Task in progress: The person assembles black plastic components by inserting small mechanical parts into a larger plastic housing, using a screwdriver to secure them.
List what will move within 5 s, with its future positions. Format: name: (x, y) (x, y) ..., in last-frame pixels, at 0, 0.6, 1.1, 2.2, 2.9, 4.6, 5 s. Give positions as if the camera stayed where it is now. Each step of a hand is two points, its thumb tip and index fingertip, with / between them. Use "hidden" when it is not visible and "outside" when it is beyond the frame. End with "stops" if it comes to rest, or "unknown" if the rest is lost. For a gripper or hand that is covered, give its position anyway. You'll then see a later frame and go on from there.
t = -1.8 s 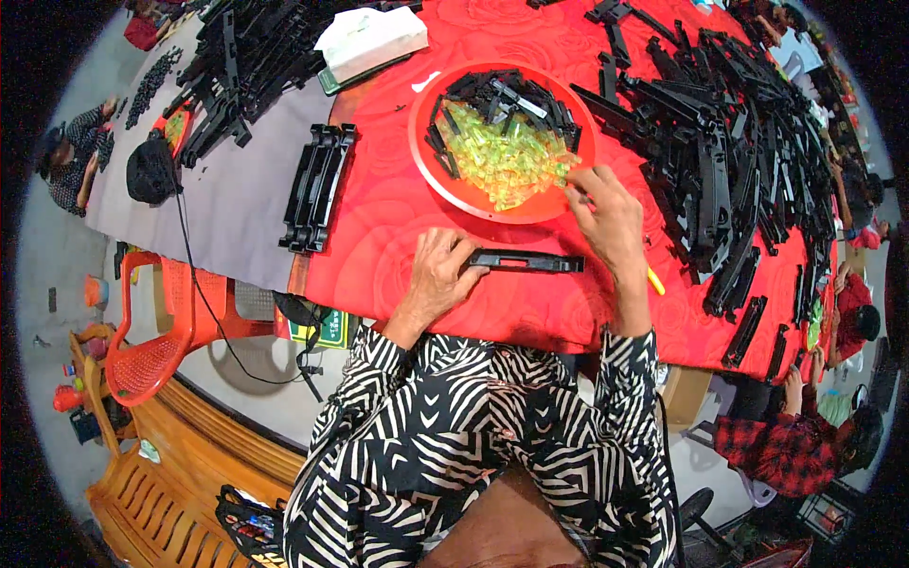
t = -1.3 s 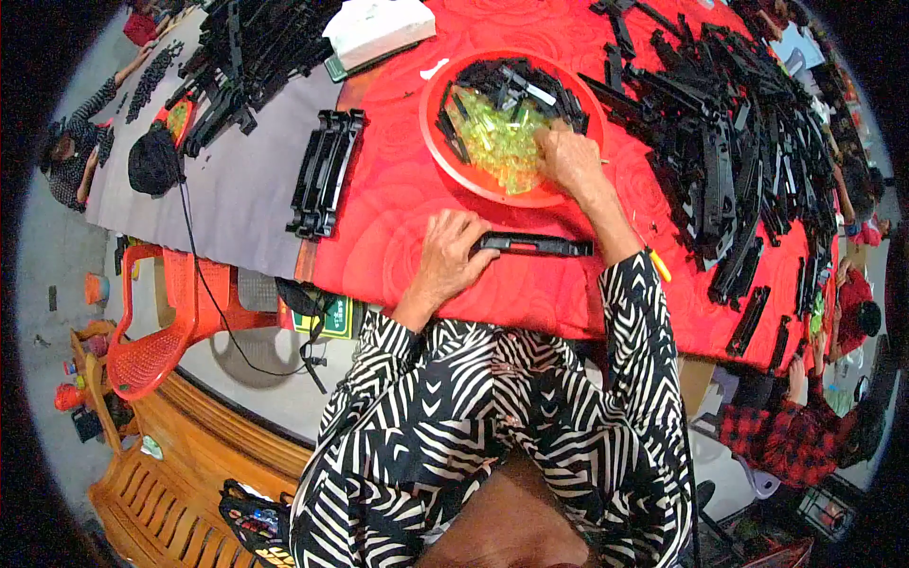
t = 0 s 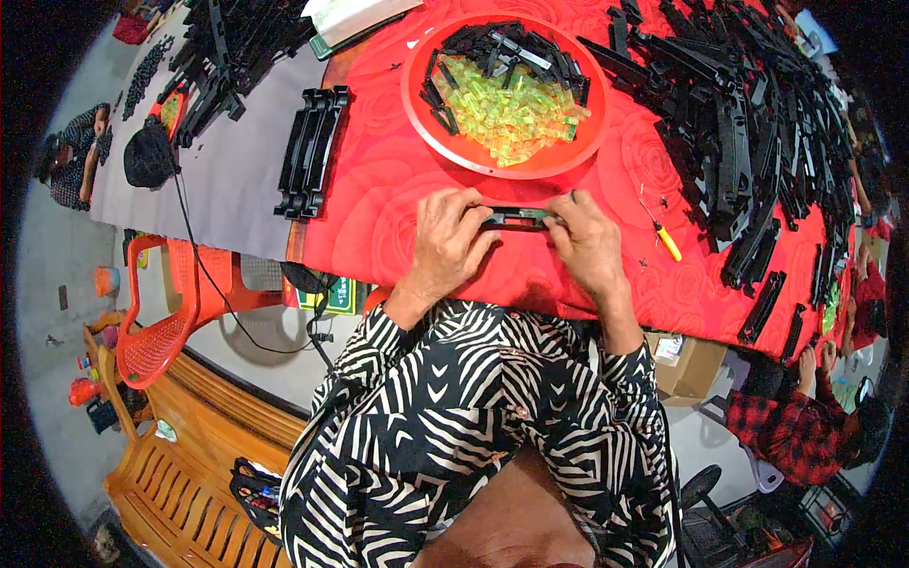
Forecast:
screwdriver with gray wrapped handle: (555, 222) (543, 232) (534, 241) (572, 244) (534, 221) (616, 144) hidden
small yellow-green vial: (530, 214) (514, 219) (523, 223) (509, 222) stops
left hand: (492, 238)/(485, 215) (504, 233)/(502, 216) (507, 235)/(514, 216) (504, 232)/(503, 222) (506, 235)/(506, 225) (489, 224)/(497, 196) (489, 229)/(496, 198)
right hand: (551, 222)/(552, 212) (530, 231)/(532, 217) (534, 243)/(533, 225) (558, 227)/(543, 221) (554, 205)/(524, 196) (597, 133)/(600, 127) (473, 121)/(478, 117)

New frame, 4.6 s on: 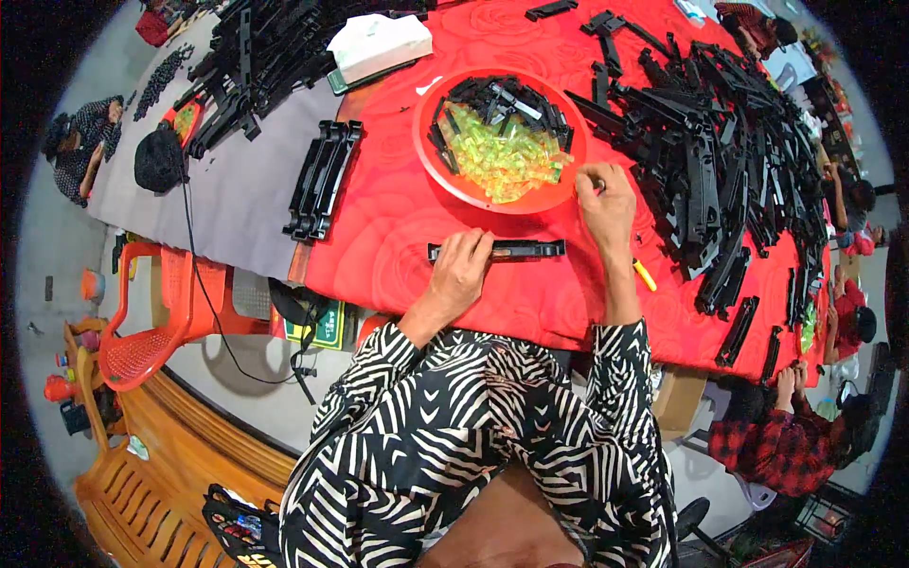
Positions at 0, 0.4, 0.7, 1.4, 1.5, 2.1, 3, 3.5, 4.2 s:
screwdriver with gray wrapped handle: (596, 186) hidden hidden hidden hidden (546, 263) (546, 281) (556, 263) (537, 252)
small black plastic cover strip: hidden hidden hidden (457, 146) (463, 144) (511, 252) (511, 292) (505, 276) (498, 257)
left hand: (481, 259)/(490, 233) (481, 264)/(489, 235) (484, 264)/(493, 235) (486, 259)/(491, 230) (487, 259)/(492, 230) (487, 245)/(488, 250) (494, 280)/(493, 292) (475, 274)/(465, 275) (474, 273)/(471, 256)
right hand: (581, 176)/(583, 172) (471, 164)/(476, 162) (455, 163)/(465, 158) (466, 153)/(480, 155) (471, 150)/(486, 152) (529, 269)/(531, 256) (528, 301)/(532, 291) (536, 260)/(539, 262) (519, 252)/(526, 258)

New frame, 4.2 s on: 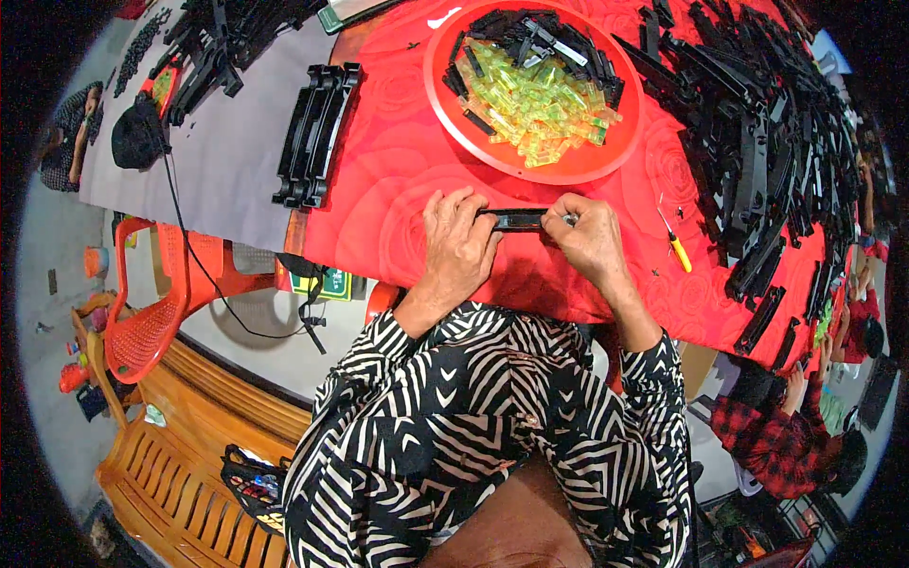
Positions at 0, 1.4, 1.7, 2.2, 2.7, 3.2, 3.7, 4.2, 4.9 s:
screwdriver with gray wrapped handle: (568, 219) (563, 249) (554, 250) (624, 240) (567, 211) (559, 211) (558, 211) (570, 217) (537, 223)
left hand: (495, 237)/(492, 220) (524, 236)/(520, 221) (523, 239)/(518, 225) (514, 234)/(515, 220) (510, 231)/(511, 218) (509, 230)/(511, 217) (509, 228)/(512, 217) (511, 231)/(509, 222) (491, 236)/(491, 220)
right hand: (548, 217)/(555, 223) (557, 233)/(550, 221) (550, 239)/(549, 230) (642, 216)/(609, 206) (586, 193)/(561, 182) (579, 195)/(548, 190) (579, 195)/(551, 189) (576, 198)/(555, 195) (530, 221)/(538, 217)

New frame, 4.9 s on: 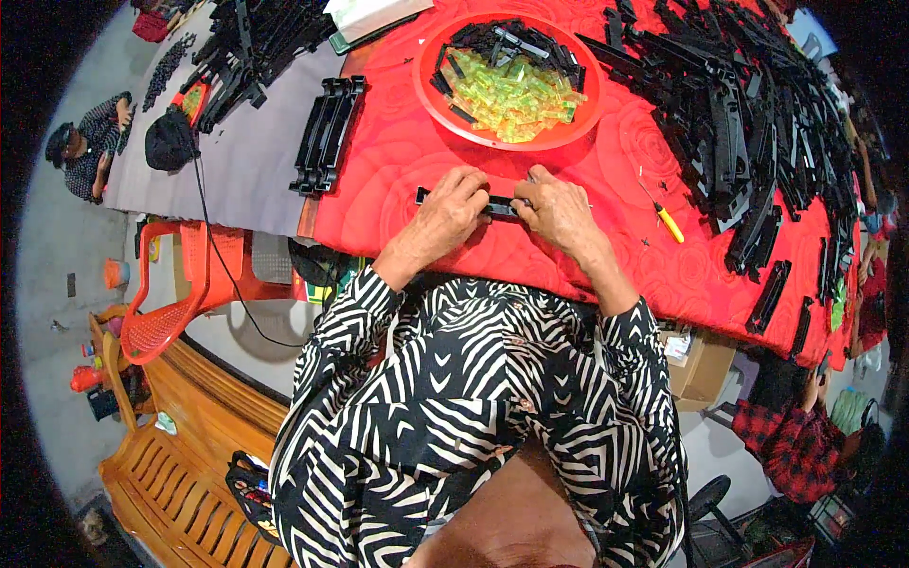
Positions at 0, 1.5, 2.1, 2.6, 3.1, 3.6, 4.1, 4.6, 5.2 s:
screwdriver with gray wrapped handle: (525, 204) (602, 223) (605, 220) (563, 187) (536, 189) (541, 190) (548, 187) (536, 187) (547, 191)
left hand: (484, 218)/(481, 201) (487, 215)/(487, 204) (493, 223)/(490, 202) (486, 224)/(493, 207) (488, 224)/(508, 204) (493, 227)/(512, 205) (489, 229)/(513, 204) (491, 229)/(514, 204) (496, 227)/(503, 209)
right hand: (519, 202)/(527, 199) (593, 211)/(583, 216) (628, 207)/(607, 185) (584, 170)/(562, 152) (550, 173)/(526, 165) (554, 174)/(530, 166) (564, 169)/(540, 162) (551, 170)/(527, 168) (559, 173)/(536, 169)

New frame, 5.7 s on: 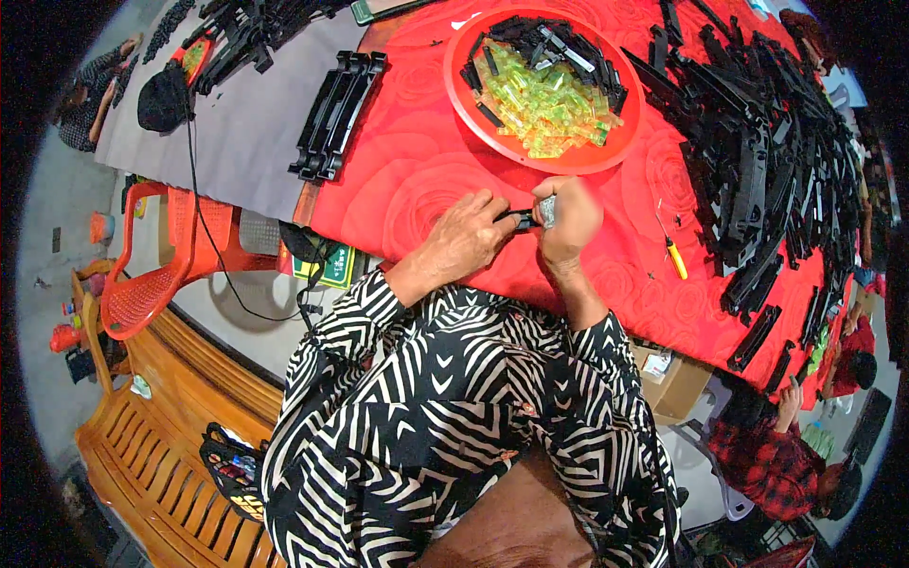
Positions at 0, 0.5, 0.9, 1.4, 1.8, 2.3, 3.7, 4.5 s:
long black plastic housing: (520, 220) (499, 231) (404, 155) (381, 108) (380, 104) (357, 111) (368, 116) (368, 116)
screwdriver with gray wrapped handle: (547, 212) (562, 240) (563, 245) (574, 246) (580, 250) (708, 289) (648, 307) (656, 196)
long black plastic housing: hidden hidden hidden hidden hidden hidden (605, 254) (534, 213)
left hand: (505, 235)/(512, 222) (492, 246)/(485, 236) (411, 173)/(397, 175) (385, 126)/(372, 126) (380, 120)/(368, 120) (372, 115)/(351, 121) (520, 251)/(537, 235) (502, 217)/(509, 189)
right hand: (563, 196)/(540, 192) (578, 225)/(555, 214) (580, 230)/(557, 221) (588, 234)/(568, 224) (594, 240)/(575, 230) (710, 275)/(709, 274) (663, 288)/(648, 276) (660, 199)/(656, 179)

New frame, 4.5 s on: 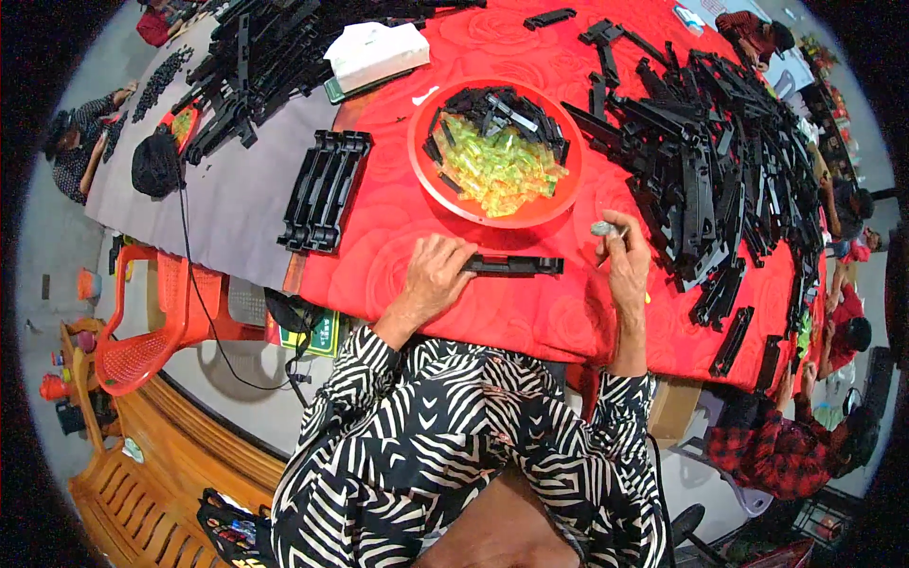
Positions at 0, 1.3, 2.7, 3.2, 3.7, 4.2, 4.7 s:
screwdriver with gray wrapped handle: (605, 230) (588, 175) hidden (537, 204) (539, 296) (536, 282) (519, 281)
small black plastic cover strip: hidden (561, 156) (555, 238) stops
small yellow-green vial: hidden hidden hidden (515, 217) (508, 293) (503, 276) (494, 273)
left hand: (469, 274)/(471, 247) (477, 273)/(478, 246) (475, 284)/(477, 258) (478, 276)/(471, 250) (492, 308)/(491, 293) (471, 287)/(468, 266) (475, 288)/(481, 270)
right hand: (609, 232)/(603, 215) (567, 168)/(575, 162) (505, 197)/(496, 187) (513, 206)/(515, 198) (516, 292)/(520, 289) (518, 278)/(526, 278) (509, 274)/(521, 280)

